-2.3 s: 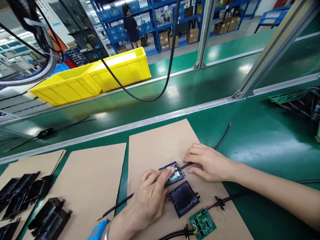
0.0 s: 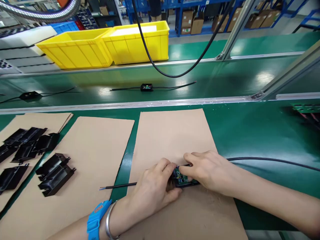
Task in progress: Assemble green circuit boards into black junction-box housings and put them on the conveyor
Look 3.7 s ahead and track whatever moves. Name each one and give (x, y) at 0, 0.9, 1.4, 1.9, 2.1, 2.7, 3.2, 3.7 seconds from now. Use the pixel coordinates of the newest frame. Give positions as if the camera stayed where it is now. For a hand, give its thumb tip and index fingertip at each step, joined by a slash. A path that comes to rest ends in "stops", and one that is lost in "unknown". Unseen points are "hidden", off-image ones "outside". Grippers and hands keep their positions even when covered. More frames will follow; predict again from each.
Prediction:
green circuit board with cables: (183, 176) (182, 177) (181, 173) (186, 172) stops
left hand: (176, 189)/(177, 168) (162, 182)/(170, 184) (165, 177)/(169, 179) (174, 182)/(176, 181) (181, 193)/(193, 186) (181, 185)/(193, 182) (181, 187)/(190, 183) (183, 187)/(196, 173)
right hand: (191, 171)/(189, 175) (188, 173)/(187, 178) (178, 177)/(180, 170) (180, 187)/(182, 168) (194, 192)/(189, 172) (211, 179)/(207, 170) (207, 171)/(215, 180) (207, 174)/(208, 179)

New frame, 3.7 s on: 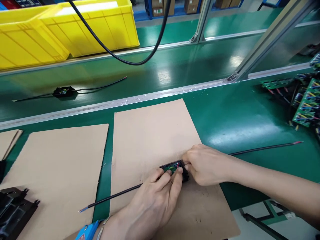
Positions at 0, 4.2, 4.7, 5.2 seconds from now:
green circuit board with cables: hidden outside (244, 63) hidden
green circuit board with cables: hidden hidden (224, 74) (249, 38)
green circuit board with cables: hidden hidden (199, 81) (213, 57)
green circuit board with cables: hidden hidden (257, 67) (283, 28)
right hand: (193, 168)/(194, 173) outside unknown

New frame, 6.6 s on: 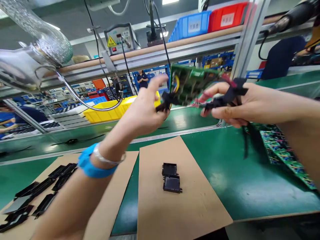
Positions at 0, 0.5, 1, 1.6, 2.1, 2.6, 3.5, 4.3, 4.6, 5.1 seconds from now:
black junction-box housing: (170, 169) (170, 169) (170, 169) (170, 169) (170, 169) (167, 170) (166, 166) (168, 165) (167, 165) (167, 160)
green circuit board with cables: (182, 83) (174, 163) (176, 170) (168, 161) (159, 150) (159, 152) (161, 152) (165, 156) (164, 156) (164, 150)
green circuit board with cables: (191, 84) (179, 183) (181, 191) (179, 186) (169, 178) stops
green circuit board with cables: (200, 83) (180, 191) (181, 194) (179, 187) stops
green circuit board with cables: (210, 80) (182, 201) (182, 199) stops
left hand: (169, 112)/(169, 101) (178, 196)/(179, 184) (171, 195)/(176, 195) (167, 185)/(168, 185) (164, 160)/(164, 162) (160, 172)/(167, 161) (154, 168)/(161, 169) (156, 169)/(159, 170) (159, 165)/(160, 170) (162, 173)/(172, 168)
right hand: (211, 114)/(210, 107) (177, 174)/(179, 173) (186, 183)/(181, 181) (183, 172)/(187, 174) (172, 159)/(168, 157) (174, 167)/(170, 168) (172, 167)/(171, 167) (164, 166)/(165, 161) (163, 164)/(164, 162) (174, 173)/(171, 164)

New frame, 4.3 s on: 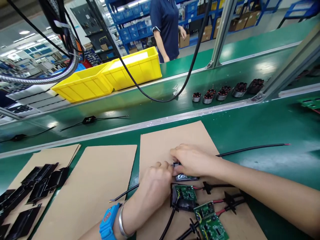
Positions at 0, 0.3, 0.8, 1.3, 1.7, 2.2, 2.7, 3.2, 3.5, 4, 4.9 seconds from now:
black junction-box housing: (184, 173) (181, 174) (184, 169) (181, 166) (181, 166) (183, 165) (187, 169) (138, 112) (141, 106) (125, 114) (125, 114)
black junction-box housing: (183, 200) (183, 200) (183, 200) (183, 200) (183, 200) (183, 200) (183, 200) (183, 200) (183, 200) (183, 200) (183, 182)
green circuit board with cables: (183, 174) (181, 174) (183, 167) (177, 163) (177, 162) (182, 163) (188, 170) (138, 111) (141, 105) (125, 113) (125, 113)
green circuit board with cables: (186, 193) (186, 193) (186, 193) (186, 193) (186, 193) (186, 193) (186, 193) (186, 193) (186, 193) (182, 167) (182, 176)
left hand: (164, 175)/(169, 175) (168, 170)/(170, 176) (175, 186)/(190, 178) (177, 183)/(187, 179) (176, 185)/(183, 182) (177, 185)/(186, 182) (174, 180)/(191, 165) (137, 118)/(141, 106) (142, 109)/(142, 100) (187, 168)/(190, 168) (185, 196)/(179, 173)
right hand: (175, 171)/(177, 162) (173, 165)/(174, 162) (192, 184)/(187, 168) (202, 165)/(197, 159) (205, 166)/(198, 172) (200, 165)/(200, 171) (199, 169)/(196, 167) (199, 99)/(197, 97) (201, 104)/(199, 102) (199, 158)/(199, 164) (194, 176)/(189, 176)

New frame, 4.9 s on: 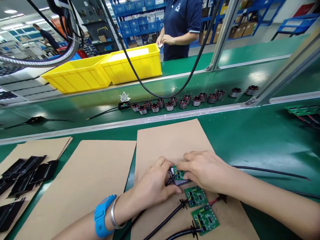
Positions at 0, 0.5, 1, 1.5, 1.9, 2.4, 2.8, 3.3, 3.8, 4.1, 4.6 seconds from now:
black junction-box housing: (178, 179) (179, 178) (178, 175) (180, 177) (179, 177) (185, 179) (184, 174) (185, 173) stops
green circuit board with cables: (177, 173) (180, 175) (177, 172) (180, 176) (179, 176) (186, 178) (184, 173) (184, 172) (185, 172) (187, 171) (188, 171)
left hand: (179, 192)/(175, 169) (176, 188)/(176, 170) (175, 190)/(174, 169) (161, 185)/(168, 184) (162, 184)/(166, 184) (169, 177)/(167, 179) (179, 191)/(190, 180) (178, 187)/(183, 187) (176, 187)/(183, 186) (172, 188)/(183, 185) (173, 188)/(190, 180)
right hand: (189, 173)/(184, 172) (184, 171)/(184, 174) (182, 172)/(181, 174) (181, 173)/(179, 175) (180, 178)/(179, 174) (175, 179)/(174, 166) (207, 170)/(204, 171) (200, 169)/(207, 176) (199, 169)/(197, 173) stops

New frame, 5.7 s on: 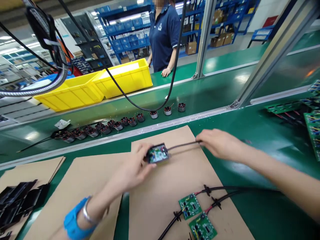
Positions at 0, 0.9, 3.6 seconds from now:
black junction-box housing: (157, 154) (178, 125) (136, 116)
green circuit board with cables: (157, 155) (180, 124) (136, 115)
left hand: (153, 162)/(155, 145) (170, 132)/(169, 119) (130, 174)/(142, 162)
right hand: (204, 141)/(197, 142) (189, 120)/(187, 122) (204, 192)/(205, 199)

